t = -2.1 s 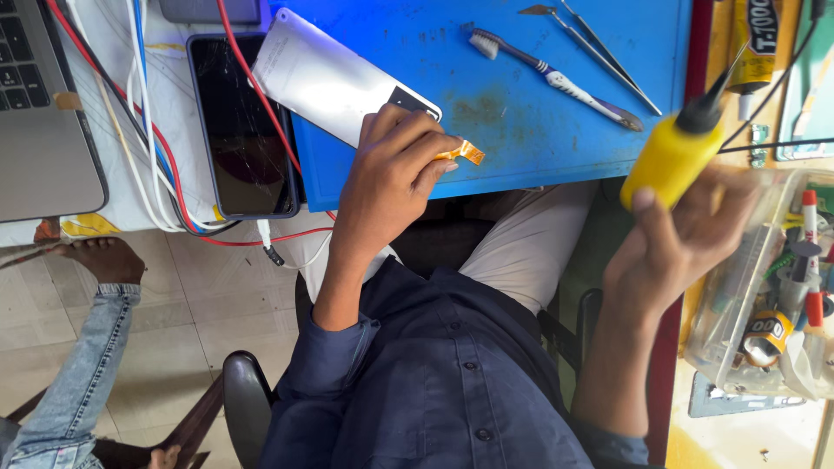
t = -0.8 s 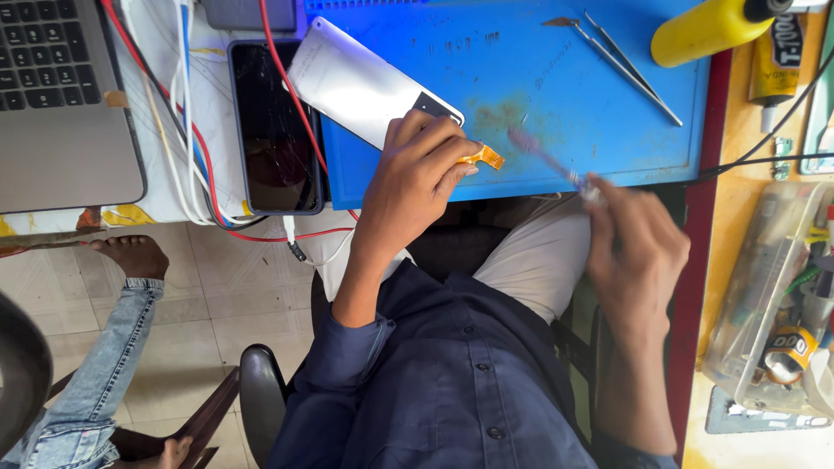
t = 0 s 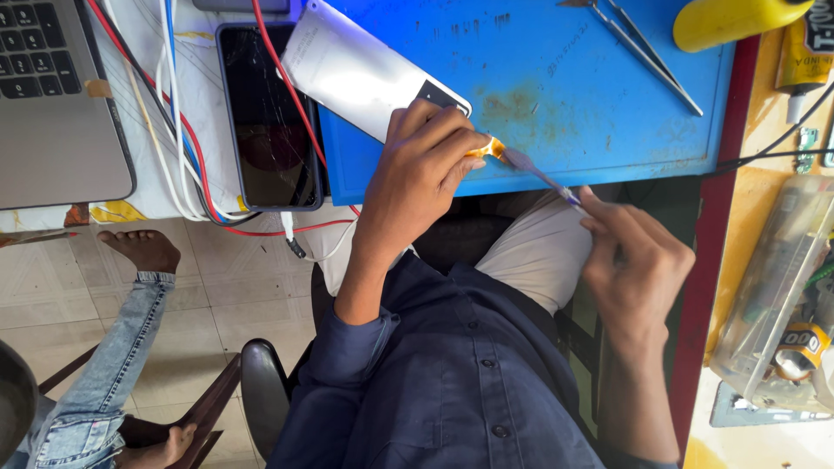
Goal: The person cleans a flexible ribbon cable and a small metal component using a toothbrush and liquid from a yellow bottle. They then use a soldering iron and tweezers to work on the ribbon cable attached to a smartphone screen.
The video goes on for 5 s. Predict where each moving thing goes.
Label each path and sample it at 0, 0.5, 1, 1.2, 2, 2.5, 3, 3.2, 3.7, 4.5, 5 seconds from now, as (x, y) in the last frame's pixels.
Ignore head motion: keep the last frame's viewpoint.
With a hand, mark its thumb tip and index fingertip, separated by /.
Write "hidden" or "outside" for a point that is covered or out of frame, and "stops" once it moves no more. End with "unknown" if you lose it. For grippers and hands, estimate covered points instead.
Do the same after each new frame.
purple and white toothbrush: (568, 195) (559, 205) (557, 205) (563, 201) (579, 186) (588, 183) (588, 194) (577, 198) (576, 189) (544, 195) (561, 199)
left hand: (489, 164)/(485, 144) (484, 161)/(481, 141) (485, 163)/(484, 140) (483, 162)/(483, 139) (480, 160)/(481, 139) (478, 158)/(480, 137) (479, 162)/(480, 138) (474, 158)/(476, 137) stops
right hand: (602, 215)/(582, 193) (592, 226)/(576, 201) (589, 228)/(573, 199) (589, 219)/(578, 204) (606, 208)/(592, 180) (612, 205)/(602, 176) (614, 218)/(599, 196) (595, 219)/(586, 199) (582, 220)/(576, 198) (563, 215)/(553, 192) (579, 218)/(567, 200)

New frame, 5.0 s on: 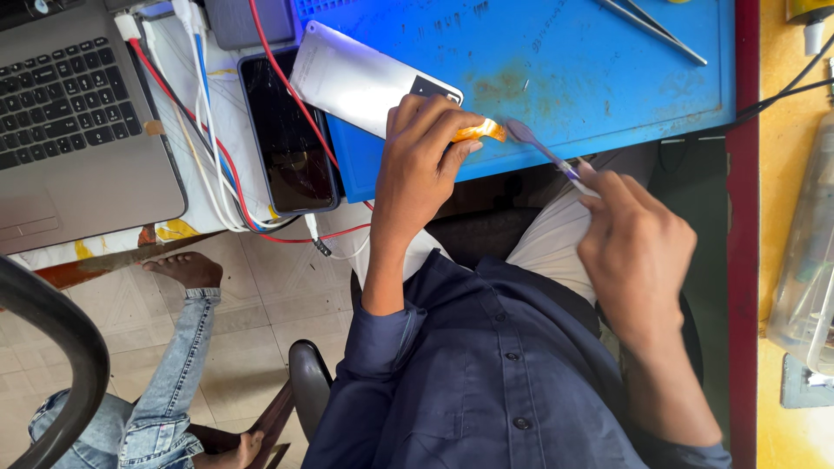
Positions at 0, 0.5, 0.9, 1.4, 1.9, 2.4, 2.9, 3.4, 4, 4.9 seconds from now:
purple and white toothbrush: (569, 173) (610, 168) (598, 175) (594, 177) (536, 175) (543, 167) (553, 167) (568, 164) (550, 166) (562, 156)
left hand: (484, 146)/(478, 121) (462, 146)/(509, 127) (480, 148)/(504, 139) (477, 141)/(479, 122) (486, 151)/(481, 117) (490, 141)/(481, 130) (492, 141)/(486, 129) (492, 142)/(483, 131) (490, 144)/(486, 124) (494, 141)/(485, 133)
right hand: (598, 194)/(582, 176) (625, 200)/(624, 180) (611, 200)/(611, 175) (603, 200)/(604, 176) (563, 202)/(544, 167) (578, 212)/(548, 163) (594, 203)/(558, 165) (613, 193)/(571, 160) (596, 196)/(558, 161) (610, 192)/(569, 157)

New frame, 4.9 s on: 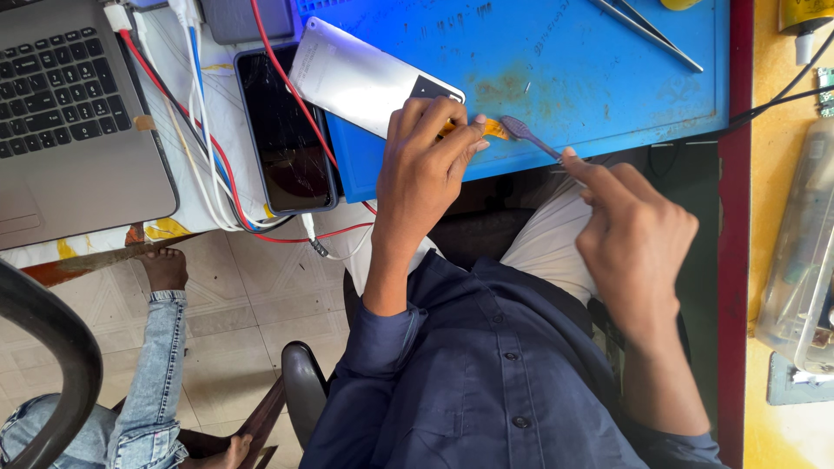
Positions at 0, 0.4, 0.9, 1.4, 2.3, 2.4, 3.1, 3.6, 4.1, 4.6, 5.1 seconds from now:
purple and white toothbrush: (559, 158) (556, 158) (588, 147) (570, 154) (578, 175) (580, 175) (562, 185) (504, 187) (500, 185) (472, 191) (472, 195)
left hand: (492, 142)/(482, 134) (489, 141)/(480, 135) (490, 142)/(482, 131) (491, 139)/(482, 133) (487, 146)/(482, 116) (486, 146)/(479, 109) (460, 145)/(454, 139) (451, 139)/(443, 136) (448, 132)/(442, 134) (441, 124)/(431, 130) (439, 126)/(429, 134)
right hand: (605, 194)/(566, 159) (603, 196)/(569, 159) (623, 186)/(594, 147) (597, 188)/(579, 150) (588, 199)/(585, 162) (589, 200)/(588, 162) (569, 204)/(569, 173) (511, 212)/(506, 184) (508, 208)/(501, 181) (478, 210)/(480, 185) (475, 212)/(479, 192)

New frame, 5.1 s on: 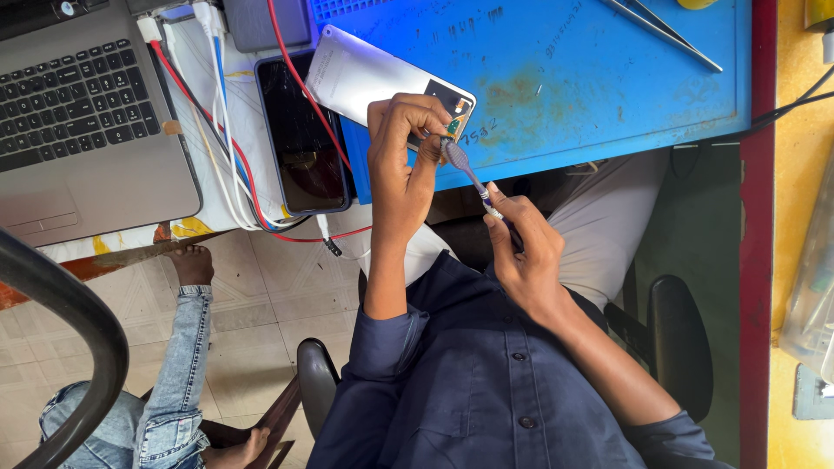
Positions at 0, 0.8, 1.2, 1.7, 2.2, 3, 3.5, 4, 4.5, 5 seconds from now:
yellow needle-tip bottle: (697, 4) (697, 4) (697, 4) (697, 4) (697, 4) (697, 4) (697, 4) (697, 4) outside (621, 109)
purple and white toothbrush: (485, 197) (565, 191) (592, 177) (584, 170) (530, 125) (543, 120) (535, 127) (602, 53) (618, 55) (618, 55)
silver phone screen with orange ribbon cable: (388, 86) (383, 85) (392, 68) (396, 70) stops
left hand: (451, 128)/(442, 136) (460, 98)/(450, 104) (469, 55)/(461, 56) (459, 112)/(467, 94) (456, 121)/(470, 89) (455, 127)/(478, 92) (445, 128)/(476, 91) (440, 125)/(471, 92) (447, 122)/(467, 96) (456, 122)/(472, 99)
right hand: (489, 214)/(492, 194) (561, 208)/(573, 185) (581, 199)/(596, 176) (577, 190)/(588, 168) (549, 158)/(537, 119) (566, 164)/(557, 124) (561, 177)/(544, 123) (632, 100)/(613, 58) outside (587, 125)/(612, 65)

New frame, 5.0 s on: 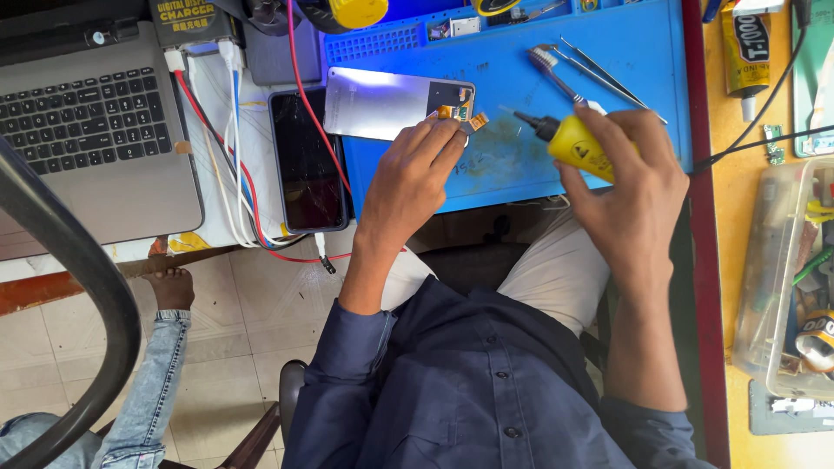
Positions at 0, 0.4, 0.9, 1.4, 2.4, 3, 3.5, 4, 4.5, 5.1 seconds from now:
yellow needle-tip bottle: (589, 146) (561, 153) (571, 151) (670, 100) (692, 47) stops
purple and white toothbrush: (577, 99) (577, 99) (577, 99) (577, 99) (577, 99) (588, 107) (506, 187) (519, 183) (509, 178) (524, 178)
right hand: (561, 163)/(581, 113) (543, 171)/(545, 126) (552, 165)/(561, 126) (640, 121)/(699, 80) (651, 73)/(724, 33) (610, 137)/(617, 124) (524, 209)/(526, 204) (526, 200)/(536, 207) (524, 200)/(532, 202) (534, 198)/(545, 204)

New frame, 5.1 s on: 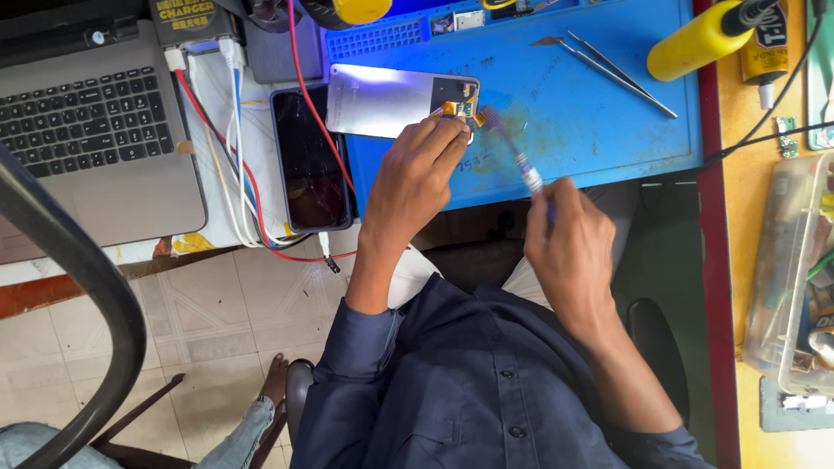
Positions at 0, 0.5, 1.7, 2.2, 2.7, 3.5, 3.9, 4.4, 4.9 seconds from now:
purple and white toothbrush: (529, 175) (528, 168) (510, 183) (585, 162) (530, 160) (531, 158) (574, 154) (572, 181) (572, 185)
left hand: (454, 152)/(465, 134) (454, 152)/(466, 135) (433, 152)/(447, 135) (460, 111)/(470, 88) (474, 120)/(481, 86) (476, 122)/(482, 88) stops
right hand: (539, 194)/(550, 201) (537, 187)/(548, 193) (515, 200)/(528, 202) (586, 187)/(597, 193) (533, 177)/(543, 183) (537, 180)/(548, 184) (577, 176)/(589, 180) (580, 197)/(587, 195) (579, 201)/(589, 198)

